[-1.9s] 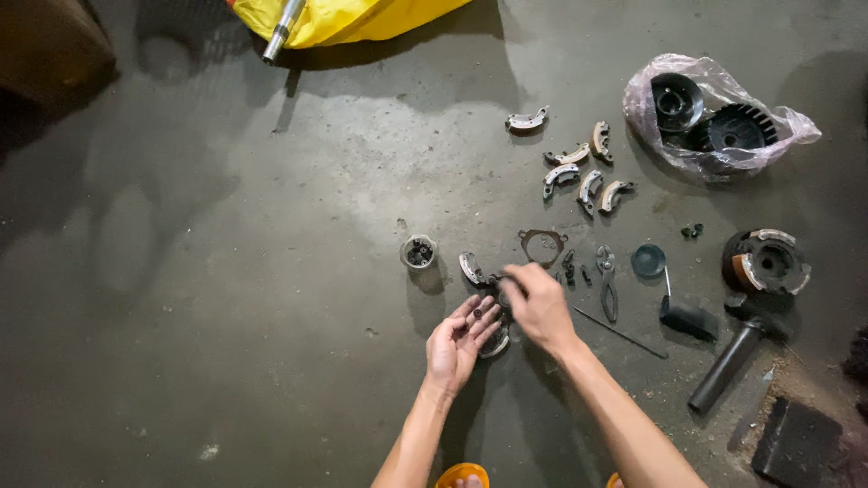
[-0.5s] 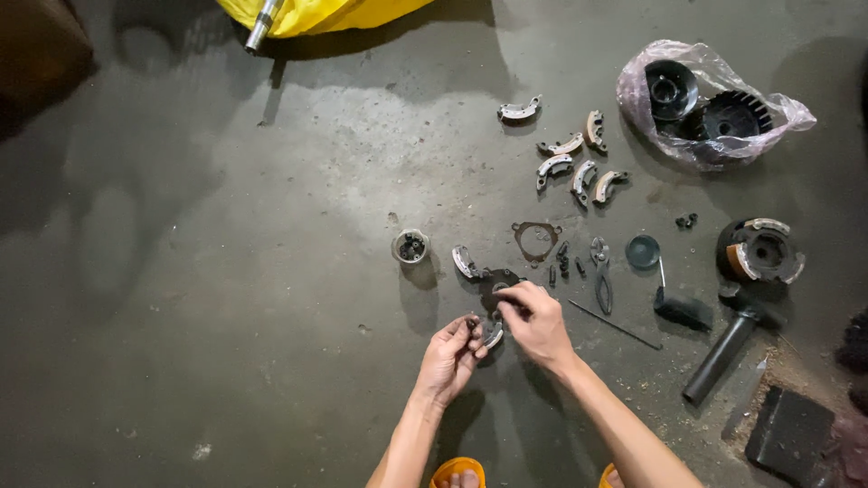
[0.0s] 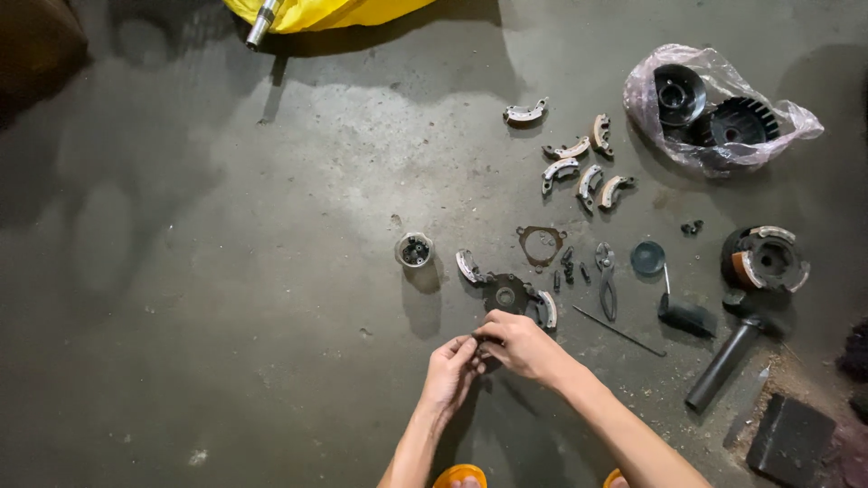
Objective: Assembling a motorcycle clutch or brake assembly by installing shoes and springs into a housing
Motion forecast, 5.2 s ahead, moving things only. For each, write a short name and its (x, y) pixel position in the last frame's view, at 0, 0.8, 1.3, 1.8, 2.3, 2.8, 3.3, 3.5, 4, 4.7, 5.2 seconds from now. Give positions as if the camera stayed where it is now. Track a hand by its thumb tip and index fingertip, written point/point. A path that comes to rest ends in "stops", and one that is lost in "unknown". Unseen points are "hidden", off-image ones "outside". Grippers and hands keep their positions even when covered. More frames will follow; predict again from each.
clutch plate with three pivoting shoes: (505, 297) (504, 287) (499, 293) (499, 308) (498, 309) (502, 308) (501, 317) (490, 316) (489, 310) (494, 333) (491, 314)
left hand: (471, 342)/(478, 340) (414, 258)/(413, 246) (465, 298)/(456, 268) (471, 310)/(485, 270) (472, 338)/(479, 272) (486, 338)/(484, 273) (491, 353)/(482, 283) (470, 354)/(463, 305) (453, 357)/(452, 330) (483, 330)/(503, 299) (508, 366)/(490, 273)
right hand: (486, 347)/(478, 334) (486, 305)/(483, 297) (484, 313)/(481, 304) (502, 340)/(497, 344) (537, 313)/(535, 324) (535, 312)/(538, 326) (524, 318)/(541, 316) (489, 349)/(496, 281) (487, 346)/(487, 279) (480, 374)/(493, 276) (498, 348)/(496, 272)

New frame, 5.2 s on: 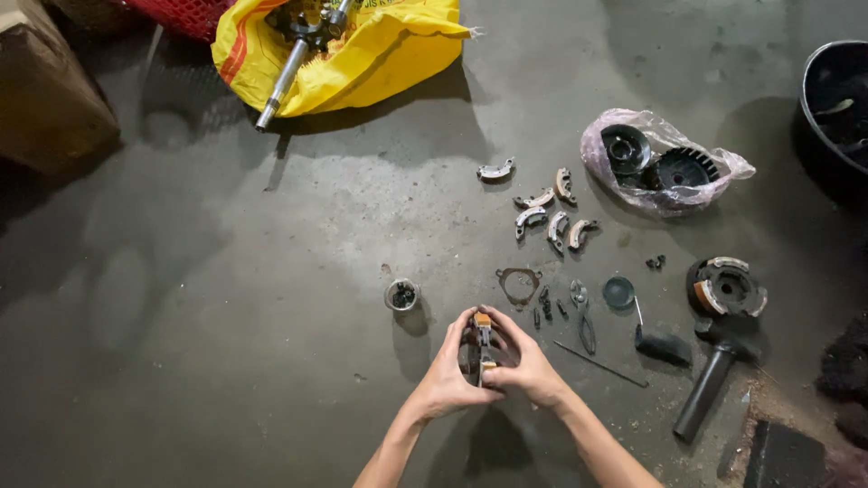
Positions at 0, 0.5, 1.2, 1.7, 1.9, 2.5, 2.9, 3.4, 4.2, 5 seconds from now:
clutch plate with three pivoting shoes: (480, 348) (497, 367) (488, 345) (494, 329) (494, 329) (494, 329) (494, 329) (494, 329) (491, 333) (491, 321)
small black coil spring: (562, 309) (562, 309) (562, 309) (557, 315) (555, 318) (550, 325) (509, 360) (485, 348) hidden hidden
small black coil spring: (537, 317) (537, 317) (537, 317) (537, 317) (537, 317) (537, 317) (537, 317) (537, 317) (537, 317) (520, 356)
left hand: (498, 395)/(477, 310) (490, 412)/(502, 335) (505, 393)/(488, 313) (463, 377)/(451, 348) (481, 382)/(475, 359) (511, 361)/(512, 343) (507, 368)/(505, 363) (487, 353)/(485, 350) (491, 374)/(473, 315) (510, 369)/(518, 352)
right hand: (488, 380)/(483, 311) (513, 338)/(489, 338) (495, 377)/(490, 316) (546, 309)/(553, 291) (572, 314)/(580, 315) (550, 336)/(547, 328) (519, 363)/(511, 363) (527, 344)/(524, 335) (562, 323)/(562, 315) (527, 364)/(519, 365)

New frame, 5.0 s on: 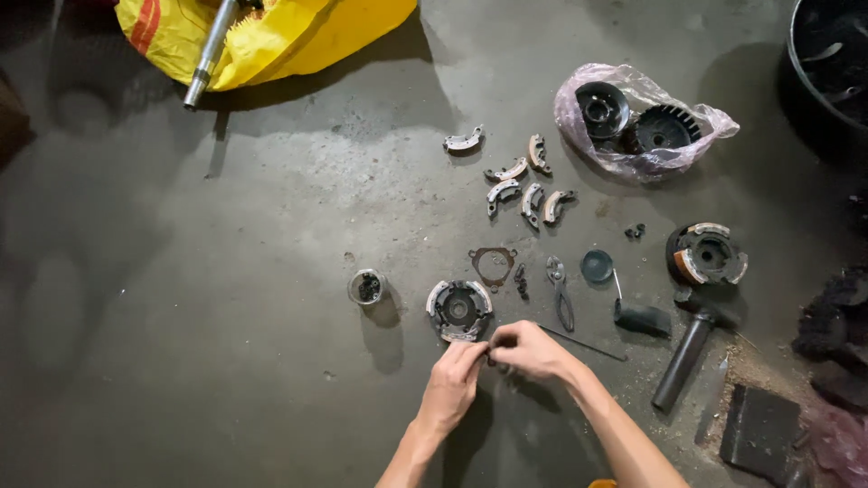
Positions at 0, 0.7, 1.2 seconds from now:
small black coil spring: (488, 350) (461, 334) hidden
left hand: (479, 363)/(487, 345) (461, 339)/(461, 340) (465, 335)/(465, 326)
right hand: (498, 353)/(491, 353) (506, 324)/(498, 320) (489, 305)/(488, 285)

